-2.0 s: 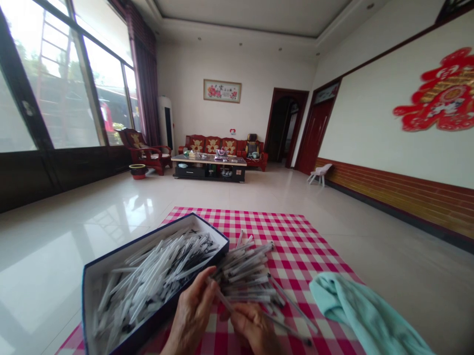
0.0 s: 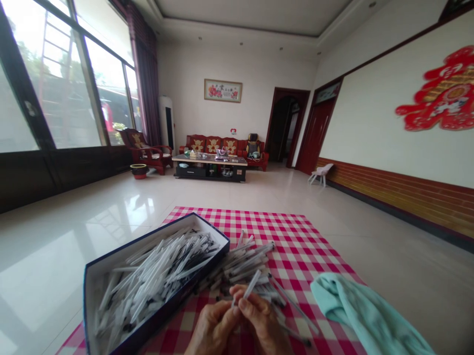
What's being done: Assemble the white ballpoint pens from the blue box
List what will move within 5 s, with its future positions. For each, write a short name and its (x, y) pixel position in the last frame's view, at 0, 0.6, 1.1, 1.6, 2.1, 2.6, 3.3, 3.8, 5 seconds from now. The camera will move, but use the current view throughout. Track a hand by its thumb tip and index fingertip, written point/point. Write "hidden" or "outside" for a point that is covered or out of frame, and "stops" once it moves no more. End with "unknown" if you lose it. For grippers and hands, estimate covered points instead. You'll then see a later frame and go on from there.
white ballpoint pen: (247, 292) (147, 257) hidden hidden hidden hidden hidden hidden hidden
left hand: (242, 305)/(242, 327) (145, 261)/(145, 273) (187, 270)/(190, 264) (219, 307)/(226, 311) (226, 302)/(230, 305) (230, 306)/(232, 308) (232, 306)/(233, 312) (232, 306)/(233, 310) (230, 303)/(231, 318)
right hand: (242, 301)/(238, 296) (247, 292)/(236, 288) (251, 290)/(242, 303) (230, 312)/(242, 339) (233, 303)/(229, 292) (245, 288)/(242, 294) stops

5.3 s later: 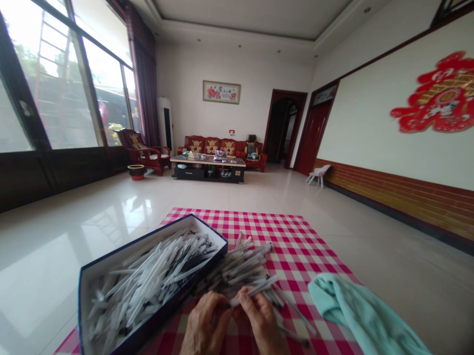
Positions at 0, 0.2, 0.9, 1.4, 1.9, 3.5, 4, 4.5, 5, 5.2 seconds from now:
white ballpoint pen: (253, 290) (253, 290) (256, 289) (256, 288) (255, 289) (242, 320) (248, 291) (250, 291) (254, 290) (254, 289)
left hand: (229, 310)/(230, 311) (225, 304)/(226, 318) (198, 281)/(198, 276) (198, 280)/(200, 275) (226, 303)/(227, 313) (216, 294)/(225, 287) (230, 312)/(237, 299) (237, 308)/(235, 329) unknown

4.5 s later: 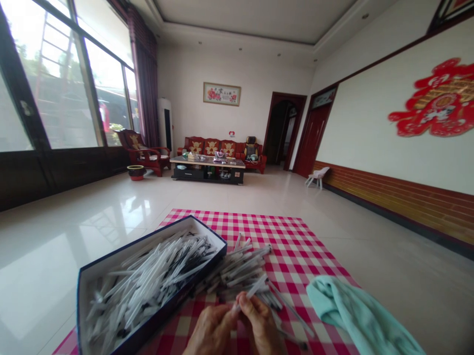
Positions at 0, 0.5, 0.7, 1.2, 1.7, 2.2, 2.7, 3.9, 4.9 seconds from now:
white ballpoint pen: (249, 293) (252, 292) (253, 291) (252, 293) (231, 283) (125, 276) hidden hidden hidden
white ballpoint pen: (291, 338) (291, 338) (291, 338) (291, 338) (291, 338) (291, 338) (264, 324) (251, 290) (257, 296)
right hand: (241, 296)/(239, 307) (243, 295)/(238, 305) (251, 290)/(247, 299) (246, 295)/(239, 299) (240, 302)/(229, 294) (239, 301)/(225, 301) (259, 292)/(255, 293) unknown

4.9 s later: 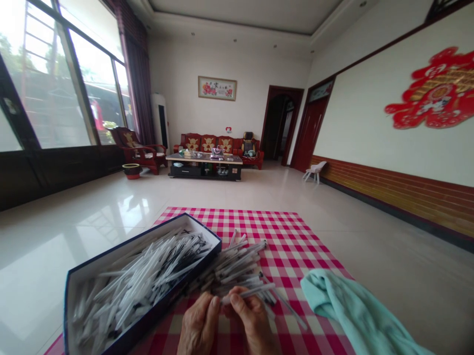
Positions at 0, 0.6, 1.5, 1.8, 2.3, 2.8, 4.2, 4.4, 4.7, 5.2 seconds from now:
white ballpoint pen: (249, 293) (246, 294) (247, 293) (247, 294) (247, 293) (250, 289) (255, 286) (254, 286) (271, 282) (251, 282)
left hand: (218, 300)/(217, 317) (216, 296)/(217, 315) (217, 299)/(219, 307) (217, 294)/(218, 314) (217, 296)/(216, 315) (219, 299)/(220, 306) (226, 294)/(229, 301) (223, 291)/(226, 300) (214, 285)/(218, 290) (179, 256)/(178, 265)
right hand: (234, 295)/(232, 294) (232, 297)/(230, 293) (233, 298)/(233, 292) (232, 299)/(233, 294) (233, 298)/(233, 294) (242, 289)/(241, 285) (243, 287)/(243, 284) unknown

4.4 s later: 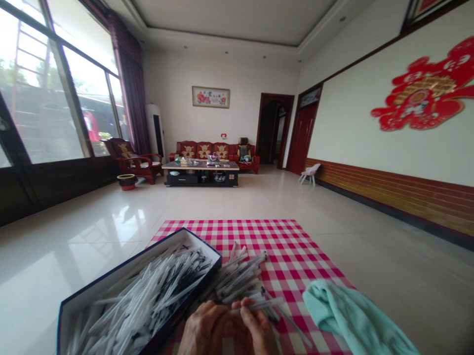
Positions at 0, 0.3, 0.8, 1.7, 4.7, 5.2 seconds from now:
white ballpoint pen: (256, 306) (274, 301) (254, 302) (224, 313) (250, 308) (199, 284)
left hand: (225, 312)/(229, 322) (216, 306)/(220, 311) (178, 278)/(177, 287) (213, 293)/(214, 282) (239, 323)/(235, 343) (202, 283)/(203, 294)

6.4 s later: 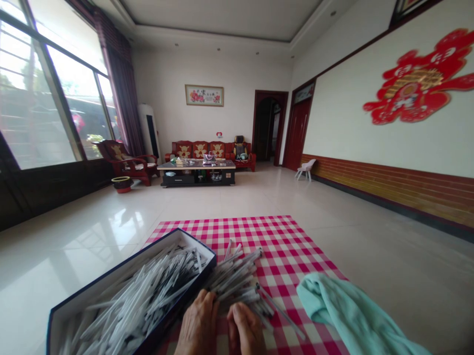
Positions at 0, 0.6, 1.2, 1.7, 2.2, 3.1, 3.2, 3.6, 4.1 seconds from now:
left hand: (214, 299)/(217, 305) (225, 322)/(226, 322) (221, 321)/(225, 332) (221, 321)/(224, 322) (222, 321)/(224, 325) (218, 318)/(219, 323) (212, 311)/(213, 311) (184, 270)/(187, 266) (226, 320)/(226, 324)
right hand: (237, 303)/(230, 324) (235, 304)/(230, 307) (232, 306)/(230, 313) (232, 306)/(230, 309) (232, 305)/(229, 309) (242, 299)/(238, 298) (240, 299)/(237, 299) (238, 300)/(236, 302) (238, 299)/(233, 305)

